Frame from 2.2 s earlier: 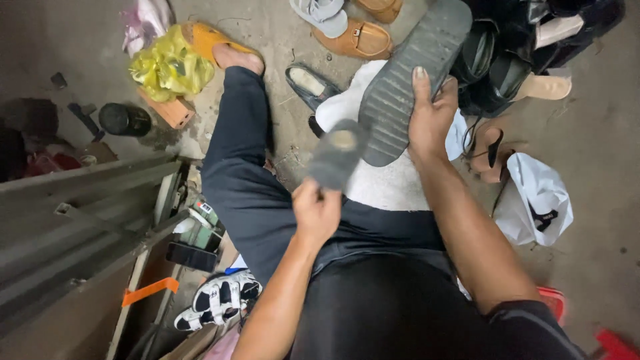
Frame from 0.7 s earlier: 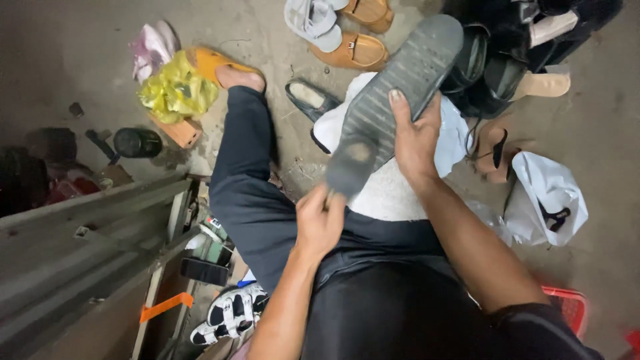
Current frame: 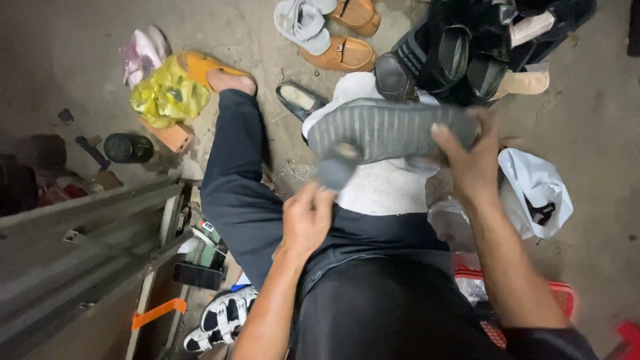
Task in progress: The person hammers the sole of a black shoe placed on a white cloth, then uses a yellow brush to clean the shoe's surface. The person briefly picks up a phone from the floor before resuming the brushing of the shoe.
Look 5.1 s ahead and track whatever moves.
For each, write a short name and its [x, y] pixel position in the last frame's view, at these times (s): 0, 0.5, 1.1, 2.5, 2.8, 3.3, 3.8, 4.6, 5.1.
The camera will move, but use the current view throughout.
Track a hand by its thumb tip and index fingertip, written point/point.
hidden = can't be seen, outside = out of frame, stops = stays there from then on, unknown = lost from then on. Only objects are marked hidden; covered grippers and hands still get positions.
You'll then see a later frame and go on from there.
black leather loafer with ribbed sole: [392, 132] [390, 144] [378, 142] [413, 117] [383, 123] [392, 113] [380, 113] [380, 104] [345, 110]
rubber mallet with wooden handle: [336, 170] [349, 166] [343, 171] [424, 168] [395, 174] [406, 166] [394, 167] [395, 163] [360, 163]
left hand: [322, 189]/[323, 201] [341, 183]/[339, 195] [341, 191]/[344, 203] [205, 274]/[190, 288] [205, 266]/[183, 290] [208, 269]/[183, 290] [209, 267]/[180, 291] [219, 240]/[226, 230] [343, 206]/[324, 169]
right hand: [437, 124]/[468, 110] [427, 169]/[442, 149] [403, 174]/[414, 148] [443, 148]/[442, 144] [407, 155]/[406, 140] [421, 144]/[421, 133] [409, 146]/[412, 149] [405, 147]/[421, 137] [358, 167]/[369, 130]

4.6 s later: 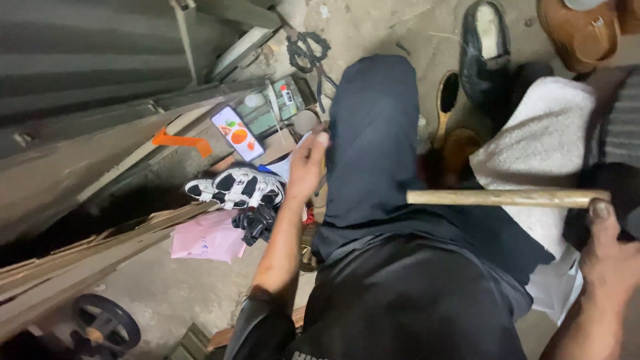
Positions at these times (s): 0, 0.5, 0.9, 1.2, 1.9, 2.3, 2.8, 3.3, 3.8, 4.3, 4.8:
black leather loafer with ribbed sole: [618, 135] outside [630, 172] [638, 163] outside outside outside outside outside outside outside
rubber mallet with wooden handle: [555, 199] [591, 204] [578, 196] outside [607, 189] [599, 172] [597, 205] [594, 185] [611, 190] [628, 204] [629, 151]
left hand: [325, 135]/[326, 122] [534, 231]/[562, 183] [570, 216]/[570, 197] [620, 203]/[595, 193] [580, 206]/[571, 195] [566, 188]/[532, 190] [575, 222]/[555, 215] [567, 207]/[526, 207] [583, 214]/[545, 214] [592, 222]/[585, 214] [596, 185]/[551, 194]
right hand: [602, 202]/[612, 200] [582, 204]/outside outside outside outside outside outside outside outside outside outside

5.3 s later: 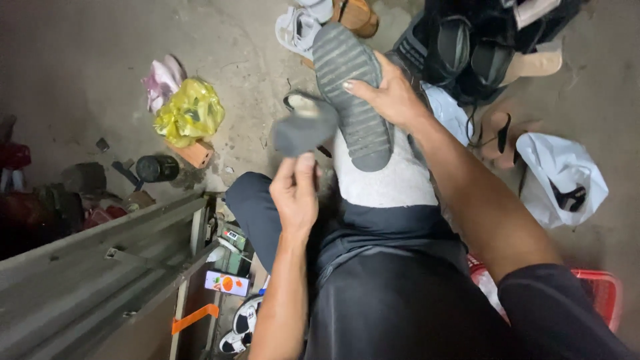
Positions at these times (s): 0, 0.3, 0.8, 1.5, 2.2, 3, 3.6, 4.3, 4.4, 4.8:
black leather loafer with ribbed sole: [353, 97] [355, 100] [366, 117] [391, 149] [419, 162] [425, 151] [412, 153] [390, 124] [391, 125] [388, 144]
rubber mallet with wooden handle: [304, 133] [317, 137] [324, 159] [358, 173] [320, 171] [330, 150] [348, 159] [336, 172] [334, 164] [333, 175]
left hand: [311, 160]/[305, 185] [317, 163]/[315, 185] [325, 177]/[330, 193] [347, 191]/[347, 186] [329, 183]/[330, 201] [328, 176]/[330, 185] [340, 179]/[341, 189] [331, 190]/[336, 200] [327, 191]/[332, 197] [322, 192]/[326, 188]
right hand: [346, 85]/[349, 62] [347, 87]/[353, 65] [360, 112]/[388, 75] [378, 130]/[392, 114] [399, 152]/[389, 115] [423, 145]/[424, 123] [448, 187]/[458, 175] [400, 107]/[404, 83] [395, 104]/[410, 81] [385, 109]/[393, 80]

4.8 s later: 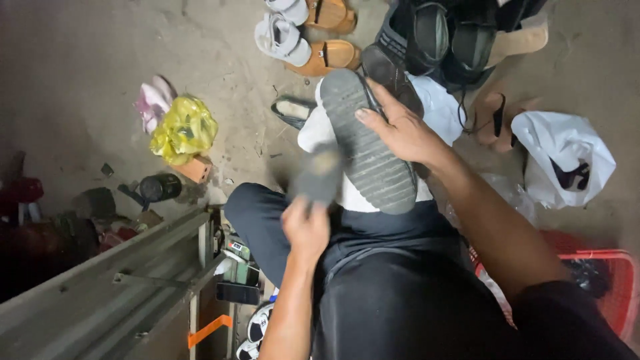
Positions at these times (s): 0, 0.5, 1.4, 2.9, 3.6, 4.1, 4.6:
black leather loafer with ribbed sole: [367, 142] [370, 146] [380, 157] [367, 137] [350, 132] [359, 123] [375, 119]
rubber mallet with wooden handle: [318, 178] [298, 161] [301, 160] [304, 271] hidden hidden hidden
left hand: [309, 197]/[312, 192] [308, 180]/[304, 204] [303, 177]/[307, 201] [309, 266]/[304, 264] [255, 206]/[249, 196] [352, 159]/[336, 111] [308, 197]/[298, 178]
right hand: [357, 108]/[365, 75] [348, 113]/[352, 85] [363, 137]/[356, 103] [351, 182]/[380, 173] [372, 213]/[364, 199] [382, 193]/[367, 173] [388, 154]/[383, 145]

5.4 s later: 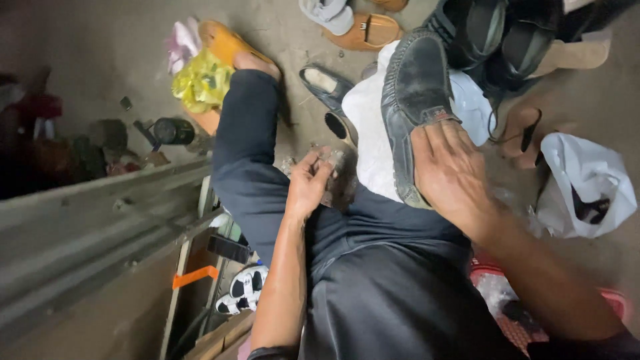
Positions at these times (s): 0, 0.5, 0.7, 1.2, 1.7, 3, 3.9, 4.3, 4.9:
black leather loafer with ribbed sole: [416, 110] [456, 159] [443, 149] [433, 136] [388, 120] [381, 134] [373, 121] [378, 130] [379, 145]
yellow shoe brush: [340, 129] [340, 129] [335, 125] [331, 115] [282, 109] [339, 146] [356, 145] [307, 104] [286, 119]
left hand: [325, 163]/[327, 150] [353, 160]/[352, 165] [356, 149]/[346, 152] [350, 139]/[343, 143] [296, 124]/[292, 125] [343, 160]/[331, 133] [353, 158]/[342, 131] [327, 133]/[313, 108] [297, 142]/[286, 118]
right hand: [421, 143]/[417, 136] [453, 214]/[459, 202] [433, 186]/[443, 186] [432, 171]/[436, 184] [391, 173]/[389, 162] [376, 91]/[361, 108] [394, 96]/[358, 108] [392, 84]/[351, 94] [326, 175]/[355, 178]

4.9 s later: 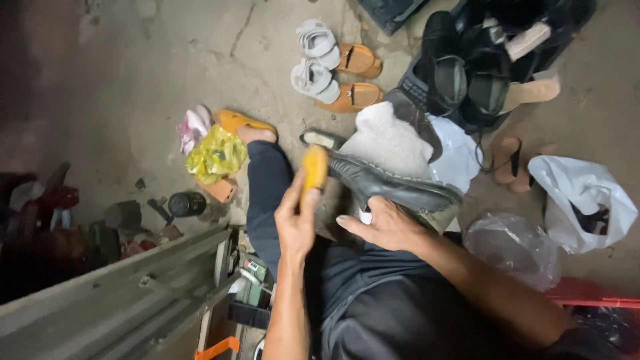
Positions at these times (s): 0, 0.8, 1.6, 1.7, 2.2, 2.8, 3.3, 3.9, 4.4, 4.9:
black leather loafer with ribbed sole: [390, 188] [401, 194] [400, 209] [395, 210] [407, 214] [405, 217] [403, 213] [406, 163] [422, 173] [392, 154]
yellow shoe brush: [313, 174] [328, 191] [352, 198] [343, 192] [335, 184] [372, 220] [364, 205] [358, 187] [355, 188] [333, 188]
left hand: [318, 194]/[306, 175] [333, 211]/[322, 190] [355, 223]/[343, 201] [348, 218]/[335, 196] [344, 214]/[334, 195] [359, 232]/[354, 217] [351, 219]/[340, 197] [355, 202]/[341, 181] [349, 202]/[336, 184] [335, 208]/[323, 189]
right hand: [347, 220]/[372, 220] [359, 221]/[388, 229] [375, 140]/[346, 151] [385, 138]/[355, 155] [388, 143]/[351, 161] [382, 153]/[352, 172] [386, 146]/[363, 158] [386, 180]/[370, 166] [370, 191]/[362, 178] [354, 220]/[366, 210]

